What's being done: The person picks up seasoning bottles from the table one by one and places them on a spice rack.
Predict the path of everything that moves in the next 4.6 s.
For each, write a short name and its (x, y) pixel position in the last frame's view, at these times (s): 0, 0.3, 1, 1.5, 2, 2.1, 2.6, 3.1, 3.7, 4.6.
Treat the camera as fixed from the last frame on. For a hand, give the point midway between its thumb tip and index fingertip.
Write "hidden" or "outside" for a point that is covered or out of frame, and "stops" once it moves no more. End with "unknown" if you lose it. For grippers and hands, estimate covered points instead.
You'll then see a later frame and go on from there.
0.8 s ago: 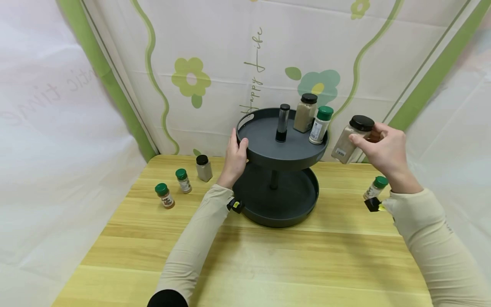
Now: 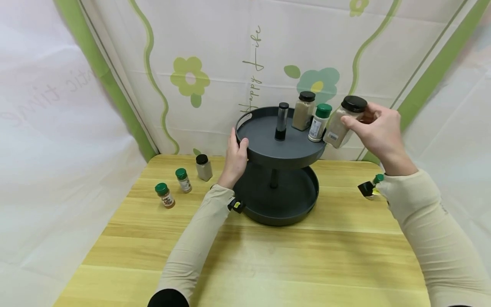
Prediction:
black-capped square jar of beige seasoning: (344, 121) (338, 119) (321, 124) (316, 131) (315, 134) (315, 135) (317, 135) stops
right hand: (347, 112) (340, 109) (322, 117) (317, 126) (316, 130) (317, 131) (318, 132) (319, 130) (321, 129) unknown

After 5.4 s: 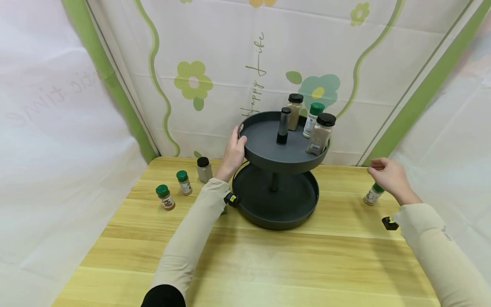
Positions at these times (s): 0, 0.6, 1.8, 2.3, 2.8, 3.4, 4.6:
green-capped bottle with white label: (374, 194) (374, 194) (374, 192) (375, 192) (375, 192) (371, 186) (362, 164)
right hand: (372, 164) (386, 178) (379, 193) (378, 193) (379, 191) (374, 185) (365, 162)

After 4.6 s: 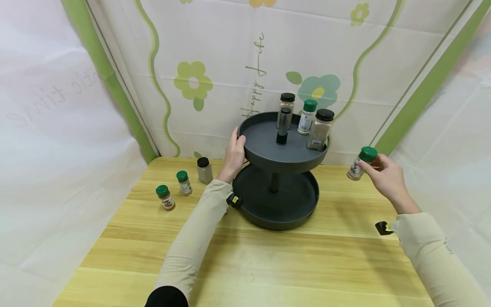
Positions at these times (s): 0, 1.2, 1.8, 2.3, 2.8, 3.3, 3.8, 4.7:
green-capped bottle with white label: (361, 163) (357, 149) (348, 140) (338, 136) (328, 134) (322, 136) (316, 142) (315, 144)
right hand: (365, 162) (360, 148) (351, 138) (339, 134) (329, 130) (323, 135) (318, 142) (316, 147)

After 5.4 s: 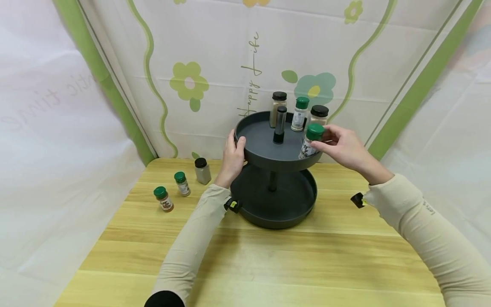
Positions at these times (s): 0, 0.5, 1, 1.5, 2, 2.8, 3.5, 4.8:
black-capped jar of green herbs: hidden (218, 201) (218, 201) (218, 201) (218, 201) (218, 200) (217, 201) (238, 187)
left hand: (237, 131) (230, 138) (227, 168) (222, 182) (218, 189) (217, 199) (219, 200) (241, 183)
right hand: (314, 139) (334, 145) (339, 166) (334, 181) (328, 191) (318, 187) stops

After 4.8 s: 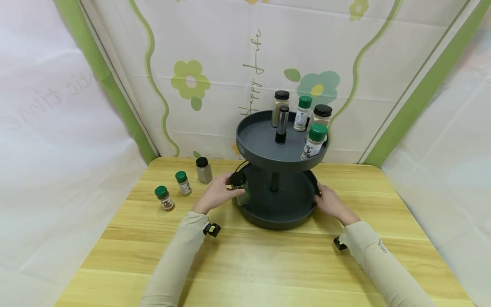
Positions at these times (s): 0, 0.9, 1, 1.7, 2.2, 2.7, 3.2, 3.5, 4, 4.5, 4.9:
black-capped jar of green herbs: (239, 188) (267, 198) (270, 199) (285, 204) (293, 205) stops
left hand: (242, 184) (270, 194) (273, 196) (288, 205) (297, 206) (298, 205) (287, 198) (269, 191) (238, 182) (213, 179) (192, 175)

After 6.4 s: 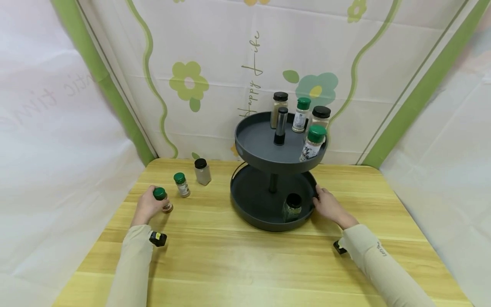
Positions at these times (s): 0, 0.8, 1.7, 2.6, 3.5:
green-capped bottle of orange-brown spice: (163, 200) (175, 196) (217, 189) (252, 195) (269, 204)
left hand: (162, 197) (175, 194) (219, 188) (258, 194) (274, 204)

